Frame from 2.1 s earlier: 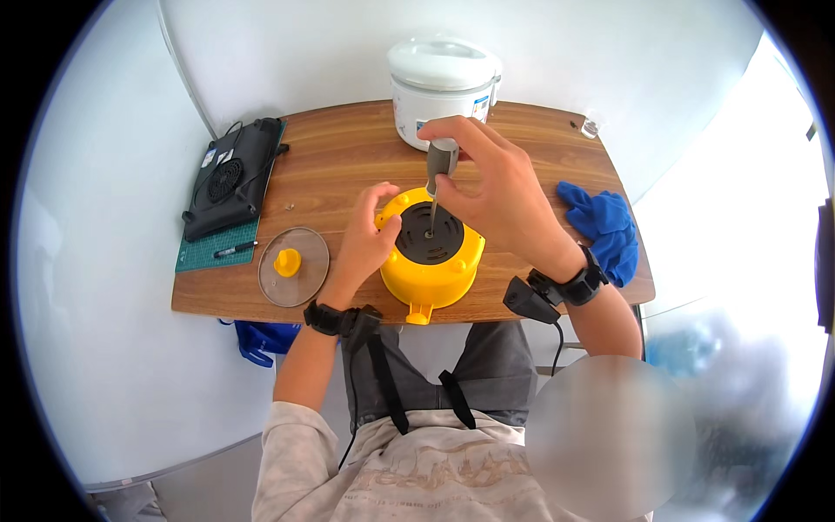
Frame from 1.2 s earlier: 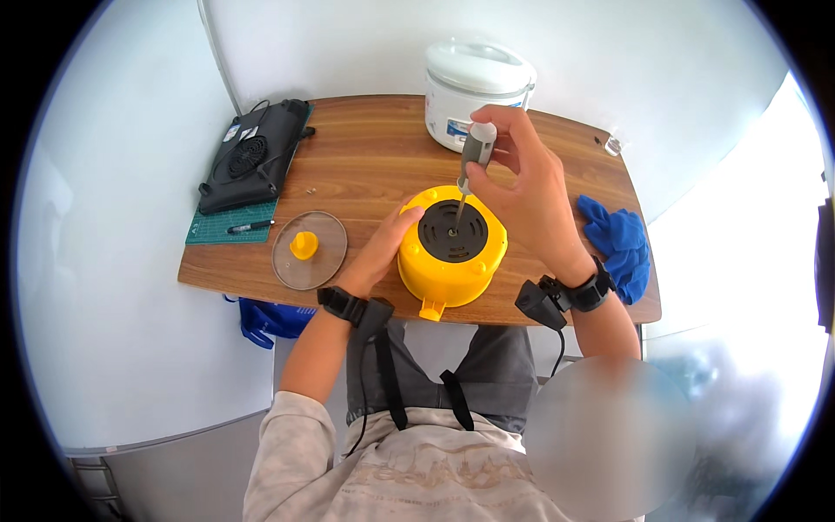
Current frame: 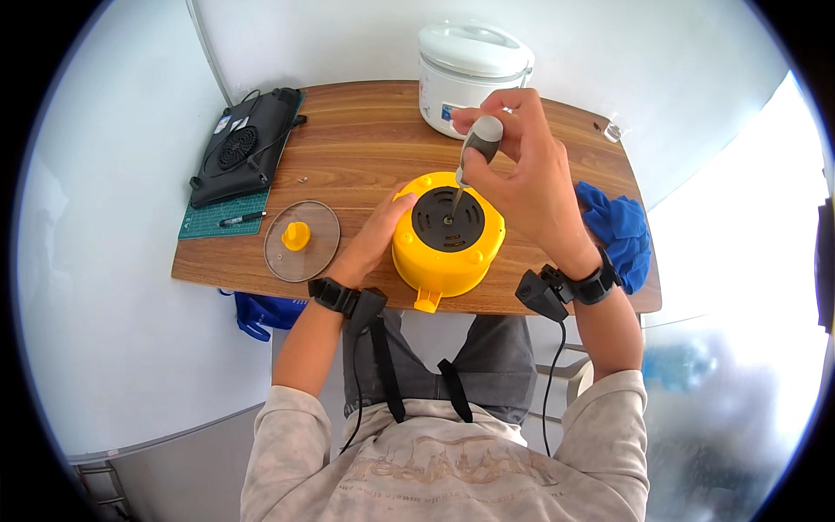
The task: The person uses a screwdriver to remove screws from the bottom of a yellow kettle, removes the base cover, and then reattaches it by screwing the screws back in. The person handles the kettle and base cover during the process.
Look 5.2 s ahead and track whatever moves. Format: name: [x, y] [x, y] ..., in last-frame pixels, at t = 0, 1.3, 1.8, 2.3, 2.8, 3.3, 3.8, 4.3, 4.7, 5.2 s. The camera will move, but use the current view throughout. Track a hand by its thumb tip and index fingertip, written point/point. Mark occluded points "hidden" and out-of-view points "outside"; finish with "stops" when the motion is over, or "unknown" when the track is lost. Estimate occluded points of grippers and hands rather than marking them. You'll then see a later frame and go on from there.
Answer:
right hand: [470, 148]/[474, 108] [457, 156]/[470, 116] [460, 156]/[472, 116] [447, 164]/[464, 120] [460, 161]/[468, 120] [454, 161]/[471, 114] [458, 156]/[476, 109] [461, 157]/[469, 113] [458, 159]/[471, 115] [456, 164]/[470, 111]

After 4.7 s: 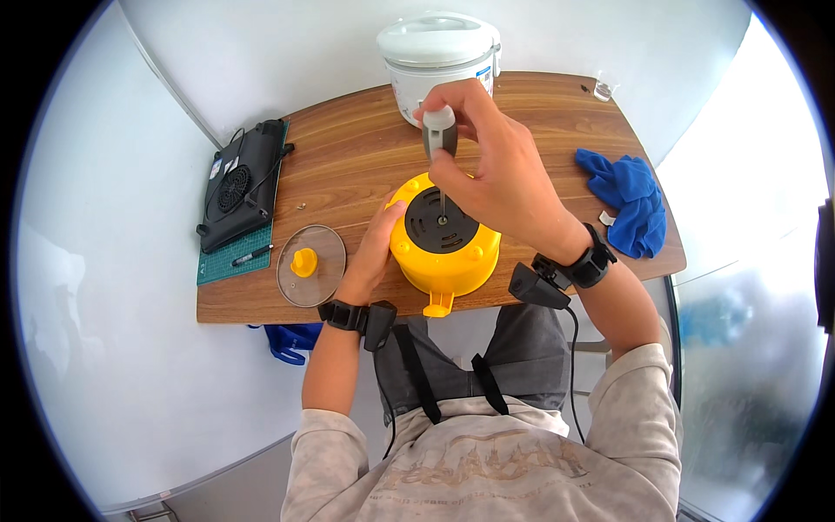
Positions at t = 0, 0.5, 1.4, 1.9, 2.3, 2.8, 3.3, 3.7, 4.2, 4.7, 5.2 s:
right hand: [427, 161]/[425, 113] [425, 166]/[422, 110] [430, 162]/[419, 115] [443, 156]/[423, 110] [429, 155]/[421, 117] [426, 161]/[423, 118] [437, 151]/[426, 113] [437, 152]/[427, 116] [436, 159]/[421, 119] [433, 160]/[410, 124] [439, 166]/[415, 117]

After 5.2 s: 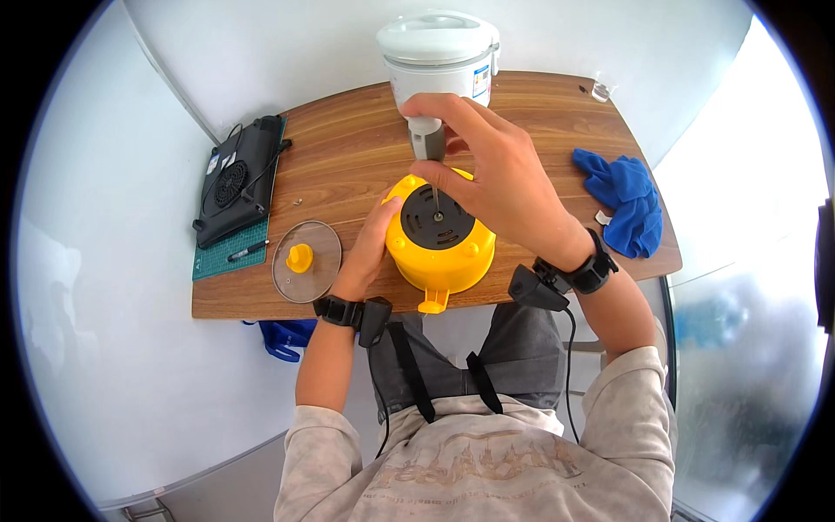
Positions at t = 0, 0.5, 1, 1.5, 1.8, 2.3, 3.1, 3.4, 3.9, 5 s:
gray-handled screwdriver: [429, 154] [451, 164] [482, 155] [500, 159] [500, 157] [498, 160] [487, 157] [482, 156] [471, 151] [514, 204]
left hand: [395, 197]/[411, 195] [400, 196]/[401, 188] [429, 221]/[431, 214] [433, 214]/[432, 209] [433, 213]/[427, 206] [420, 196]/[410, 197] [424, 218]/[417, 213] [426, 222]/[422, 218] [431, 217]/[426, 214] [432, 220]/[426, 209]
right hand: [437, 162]/[414, 113] [454, 171]/[437, 124] [480, 160]/[477, 105] [494, 165]/[493, 110] [496, 166]/[498, 110] [495, 166]/[497, 113] [486, 163]/[488, 108] [482, 161]/[483, 109] [473, 159]/[473, 107] [524, 212]/[541, 179]

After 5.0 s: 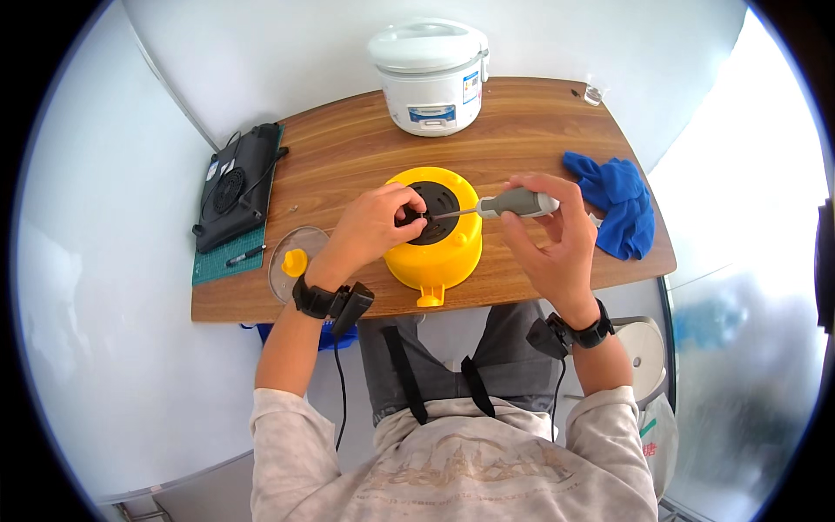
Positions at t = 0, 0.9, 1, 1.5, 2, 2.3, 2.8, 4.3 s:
gray-handled screwdriver: [496, 206] [507, 225] [506, 225] [506, 229] [505, 235] [511, 227] [481, 228] [502, 271]
small metal screw: [427, 217] [339, 199] [332, 205] [330, 214] [329, 221] [326, 222] stops
left hand: [421, 225]/[415, 214] [337, 200]/[338, 197] [331, 205]/[332, 203] [326, 216]/[327, 214] [328, 212]/[331, 210] [360, 195]/[363, 190] [421, 204]/[430, 192] [429, 211]/[439, 185]
right hand: [507, 214]/[521, 181] [529, 236]/[554, 209] [529, 236]/[552, 209] [529, 244]/[549, 219] [527, 250]/[543, 228] [535, 235]/[550, 214] [500, 241]/[518, 211] [512, 294]/[510, 258]

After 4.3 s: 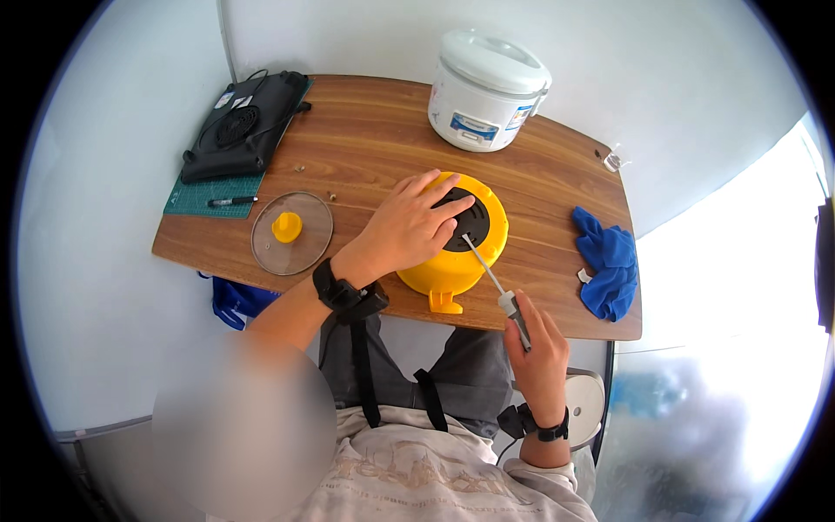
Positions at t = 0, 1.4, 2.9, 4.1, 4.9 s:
gray-handled screwdriver: [506, 300] [485, 304] [509, 328] [523, 327] [534, 324]
round black base cover: [463, 221] [382, 177] [280, 190] [288, 189] [288, 189]
left hand: [450, 220]/[465, 198] [373, 182]/[378, 139] [261, 177]/[257, 172] [431, 227]/[428, 221] [454, 245]/[442, 240]
right hand: [508, 323]/[519, 291] [487, 327]/[500, 294] [509, 348]/[522, 322] [523, 348]/[534, 321] [535, 344]/[547, 317]

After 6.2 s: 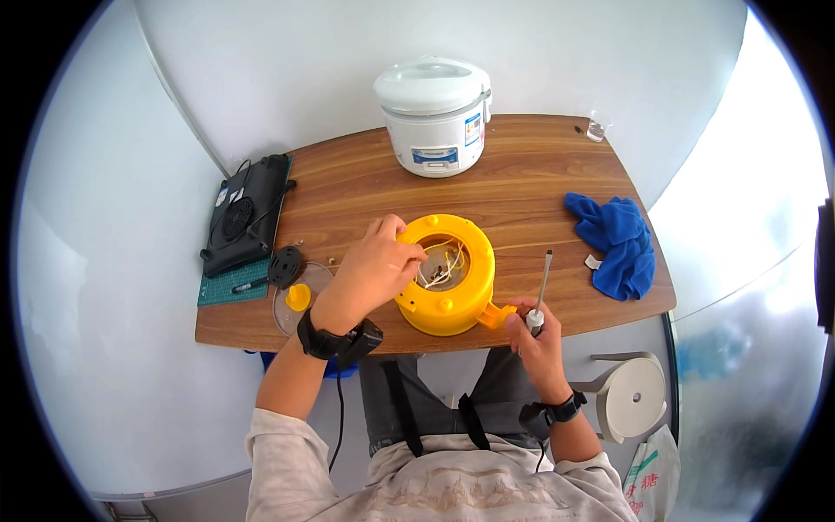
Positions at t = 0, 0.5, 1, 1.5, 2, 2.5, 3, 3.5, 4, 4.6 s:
gray-handled screwdriver: [536, 313] [538, 306] [537, 306] [536, 306] [538, 303] [542, 293] [545, 288] [548, 280] [549, 272] [544, 272]
left hand: [413, 264]/[420, 259] [444, 279]/[431, 275] [443, 277]/[433, 272] [438, 269]/[429, 266] [439, 276]/[442, 271] [431, 272]/[436, 267] [432, 272]/[435, 270] [436, 279]/[439, 269] [430, 281]/[438, 269] [300, 260]/[297, 250]
right hand: [508, 316]/[508, 305] [511, 308]/[511, 295] [512, 307]/[512, 295] [512, 307]/[511, 297] [515, 305]/[514, 295] [520, 293]/[517, 282] [522, 288]/[519, 277] [527, 279]/[523, 267] stops

